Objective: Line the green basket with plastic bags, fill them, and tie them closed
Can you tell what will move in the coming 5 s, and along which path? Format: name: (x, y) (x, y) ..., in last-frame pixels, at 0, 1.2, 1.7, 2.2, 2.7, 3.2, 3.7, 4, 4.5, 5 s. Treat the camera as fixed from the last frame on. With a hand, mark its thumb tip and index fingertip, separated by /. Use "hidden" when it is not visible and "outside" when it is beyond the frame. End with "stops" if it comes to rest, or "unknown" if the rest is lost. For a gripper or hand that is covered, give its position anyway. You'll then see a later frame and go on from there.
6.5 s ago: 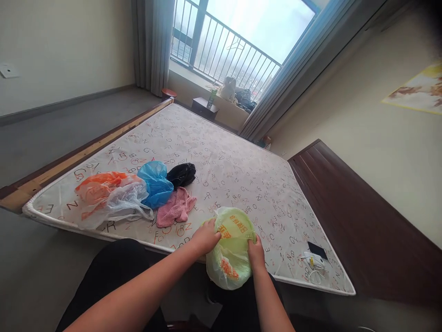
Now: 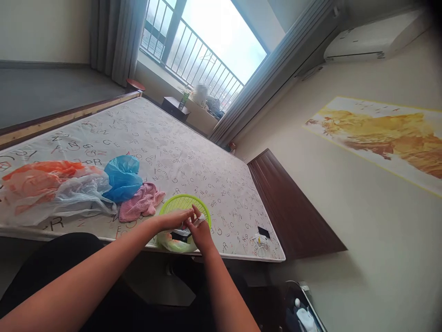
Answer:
white plastic bag with orange print: (180, 235) (186, 234) (185, 233) (184, 232) (190, 230) (186, 232) (183, 233) (184, 232) (182, 232) (183, 236)
black plastic bag: (181, 235) (188, 234) (187, 233) (186, 233) (190, 232) (186, 235) (183, 235) hidden hidden hidden
left hand: (197, 214)/(193, 226) (196, 223)/(201, 219) (198, 233)/(195, 234) (200, 223)/(190, 230) (202, 220)/(197, 225) (197, 218)/(192, 220) (196, 216)/(190, 218) (198, 220)/(193, 220) (187, 229)/(198, 228) (188, 229)/(196, 233)
right hand: (187, 220)/(189, 207) (198, 223)/(198, 212) (201, 221)/(196, 222) (197, 216)/(196, 206) (207, 216)/(206, 216) (195, 226)/(192, 227) (189, 226)/(187, 227) (193, 224)/(193, 215) (193, 231)/(187, 223) (194, 220)/(189, 222)

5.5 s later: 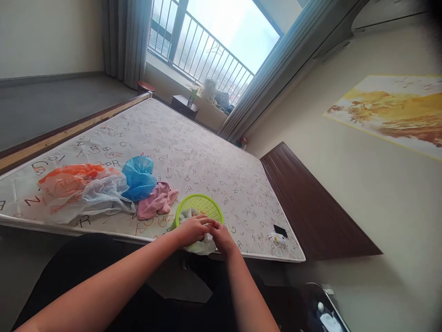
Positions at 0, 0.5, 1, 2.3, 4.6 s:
white plastic bag with orange print: (199, 236) (207, 226) (206, 223) (196, 222) (192, 220)
left hand: (202, 233)/(209, 237) (205, 232)/(214, 231) (205, 218)/(206, 222) (207, 228)/(213, 209) (210, 233)/(216, 232)
right hand: (207, 225)/(205, 226) (234, 211)/(236, 216) (229, 214)/(230, 218) (222, 216)/(220, 222) (216, 221)/(210, 223)

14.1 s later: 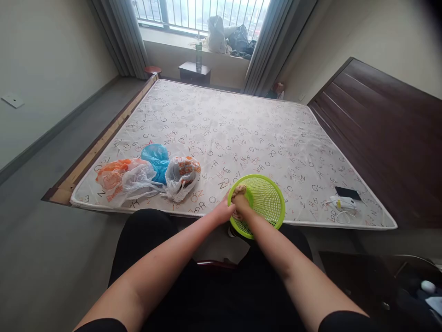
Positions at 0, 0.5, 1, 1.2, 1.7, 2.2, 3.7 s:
green plastic basket: (257, 207) (247, 195) (245, 185) (245, 185) (244, 182) (246, 180) (245, 186)
pink cloth: hidden (244, 178) (200, 175) (196, 184) stops
blue plastic bag: (156, 161) (156, 161) (156, 161) (156, 161) (156, 161) hidden (211, 231)
translucent white plastic bag: (137, 182) (137, 182) (137, 182) (137, 182) (126, 177) (120, 174) (120, 174)
left hand: (234, 205)/(236, 189) (227, 187)/(227, 179) (221, 202)/(216, 201) (176, 190)/(177, 186) (139, 187)/(133, 183) unknown

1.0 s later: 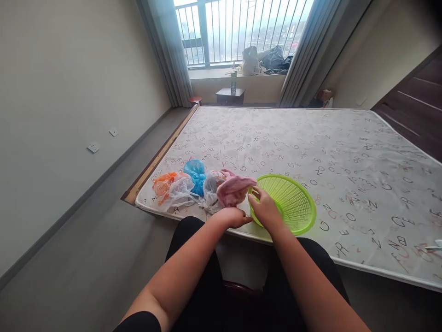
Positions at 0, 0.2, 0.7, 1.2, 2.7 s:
pink cloth: (233, 189) (229, 197) stops
blue plastic bag: (195, 175) (195, 175) (195, 175) hidden (245, 248)
translucent white plastic bag: (181, 192) (181, 192) (172, 186) (169, 183) (169, 183)
left hand: (255, 220)/(249, 217) (211, 201)/(211, 197) (180, 195)/(177, 191) unknown
right hand: (249, 194)/(249, 189) (271, 209)/(267, 205) (284, 223)/(279, 221) (285, 221)/(280, 220) (252, 249)/(237, 232)

